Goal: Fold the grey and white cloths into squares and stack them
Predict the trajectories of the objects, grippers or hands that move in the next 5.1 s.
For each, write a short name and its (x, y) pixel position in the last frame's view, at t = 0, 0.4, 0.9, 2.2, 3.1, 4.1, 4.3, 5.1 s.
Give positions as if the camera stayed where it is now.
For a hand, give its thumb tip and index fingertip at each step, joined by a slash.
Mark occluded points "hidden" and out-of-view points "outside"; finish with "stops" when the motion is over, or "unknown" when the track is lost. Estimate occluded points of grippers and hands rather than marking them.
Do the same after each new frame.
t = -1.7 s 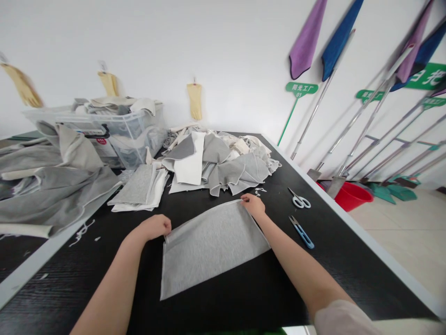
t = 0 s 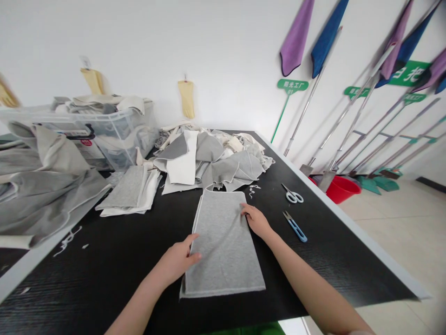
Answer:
light grey cloth: (223, 240) (223, 237) (223, 234) (217, 265) (214, 236) (214, 235) (215, 234) (215, 231)
left hand: (197, 250)/(197, 234) (200, 293)/(204, 273) (200, 275)/(213, 270) (181, 310)/(193, 300) (190, 211)/(188, 205) (189, 215)/(183, 215) (189, 213)/(183, 214) (199, 220)/(199, 216)
right hand: (252, 216)/(242, 216) (235, 305)/(225, 274) (238, 276)/(232, 273) (270, 290)/(258, 291) (235, 211)/(232, 204) (236, 210)/(233, 201) (237, 209)/(234, 201) (240, 207)/(238, 204)

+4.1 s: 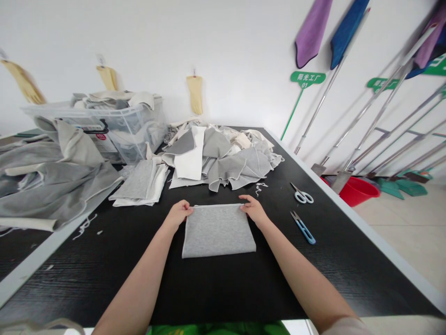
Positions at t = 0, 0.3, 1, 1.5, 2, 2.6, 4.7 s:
light grey cloth: (218, 230) (219, 230) (219, 226) (216, 226) (232, 208) (211, 229) (213, 259)
left hand: (194, 210)/(188, 209) (194, 208)/(188, 208) (203, 215)/(204, 211) (241, 238)/(245, 237) (199, 194)/(203, 192) (201, 203)/(203, 194) (181, 295)/(182, 295)
right hand: (241, 207)/(238, 198) (242, 206)/(240, 197) (245, 204)/(243, 201) (251, 202)/(250, 200) unknown

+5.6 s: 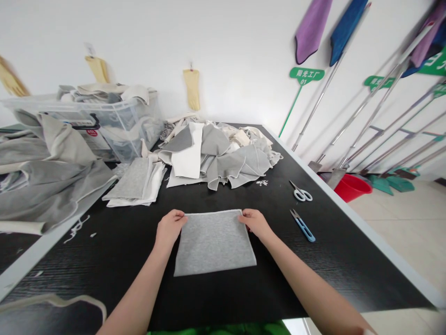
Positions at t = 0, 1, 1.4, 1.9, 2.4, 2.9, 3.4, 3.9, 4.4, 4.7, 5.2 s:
light grey cloth: (215, 241) (215, 245) (211, 262) (208, 253) (197, 234) (119, 190) (124, 131) (135, 181) stops
left hand: (186, 218)/(184, 218) (187, 230)/(186, 232) (176, 264)/(172, 271) (177, 259)/(176, 255) (171, 237)/(179, 229) (99, 163)/(103, 158) (107, 128)/(106, 124) (134, 180)/(135, 178) (190, 174)/(191, 173) (212, 189)/(217, 181) (219, 182)/(218, 174)
right hand: (239, 218)/(240, 222) (236, 214)/(233, 202) (228, 310)/(212, 271) (213, 288)/(205, 283) (199, 247)/(194, 233) (214, 227)/(209, 219) (213, 225)/(208, 219) (210, 226)/(205, 226) (211, 227)/(206, 229) (211, 226)/(206, 228) (222, 225)/(214, 227)

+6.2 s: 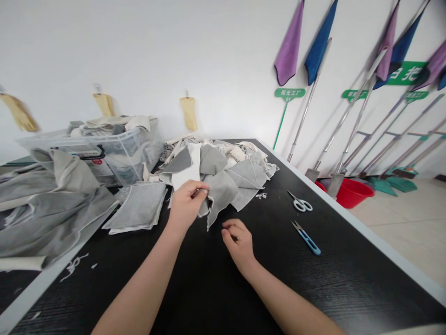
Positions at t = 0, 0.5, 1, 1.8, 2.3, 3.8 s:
darker grey cloth with white edging: (220, 194) (233, 212) (263, 257) (235, 241) (193, 218) (206, 161)
left hand: (205, 192)/(208, 189) (203, 231)/(211, 232) (210, 238)/(216, 256) (208, 215)/(208, 206) (173, 160)/(176, 154) (112, 106)/(110, 111)
right hand: (224, 233)/(221, 228) (241, 214)/(236, 214) (286, 179)/(269, 184) (233, 192)/(231, 195) (247, 189)/(249, 192) (304, 99)/(301, 103)

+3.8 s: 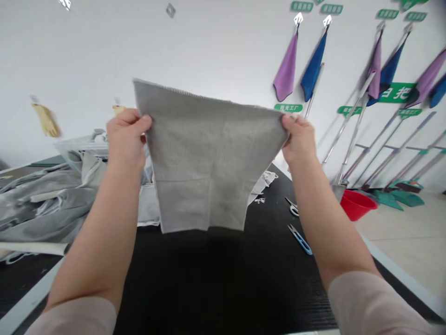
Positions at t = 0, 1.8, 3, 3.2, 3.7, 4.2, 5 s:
darker grey cloth with white edging: (211, 163) (216, 266) (217, 246) (217, 246) stops
left hand: (153, 123)/(151, 126) (166, 297)/(170, 302) unknown
right hand: (282, 120)/(281, 122) (280, 294)/(279, 299) (249, 225)/(248, 226) (249, 224)/(249, 227) (249, 225)/(251, 228) (250, 224)/(254, 220) (248, 220)/(251, 221)

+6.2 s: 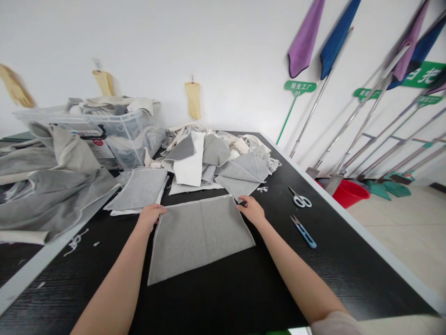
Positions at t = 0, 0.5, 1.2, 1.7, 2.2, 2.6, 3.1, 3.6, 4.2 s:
darker grey cloth with white edging: (200, 234) (197, 233) (208, 239) (210, 244) (215, 236) (212, 215) (214, 208) (216, 207) (214, 228)
left hand: (168, 209)/(167, 211) (162, 225)/(159, 228) (195, 211)/(188, 211) (200, 209)/(199, 212) (198, 201)/(188, 188) (192, 196)/(190, 184) (188, 190)/(189, 186) (188, 188)/(188, 186) (184, 226)/(185, 221)
right hand: (239, 207)/(238, 201) (232, 226)/(225, 226) (237, 221)/(243, 208) (236, 231)/(248, 211) (246, 215)/(254, 198) (250, 213)/(254, 187) (250, 196)/(248, 194) (251, 189)/(249, 187) (250, 237)/(243, 233)

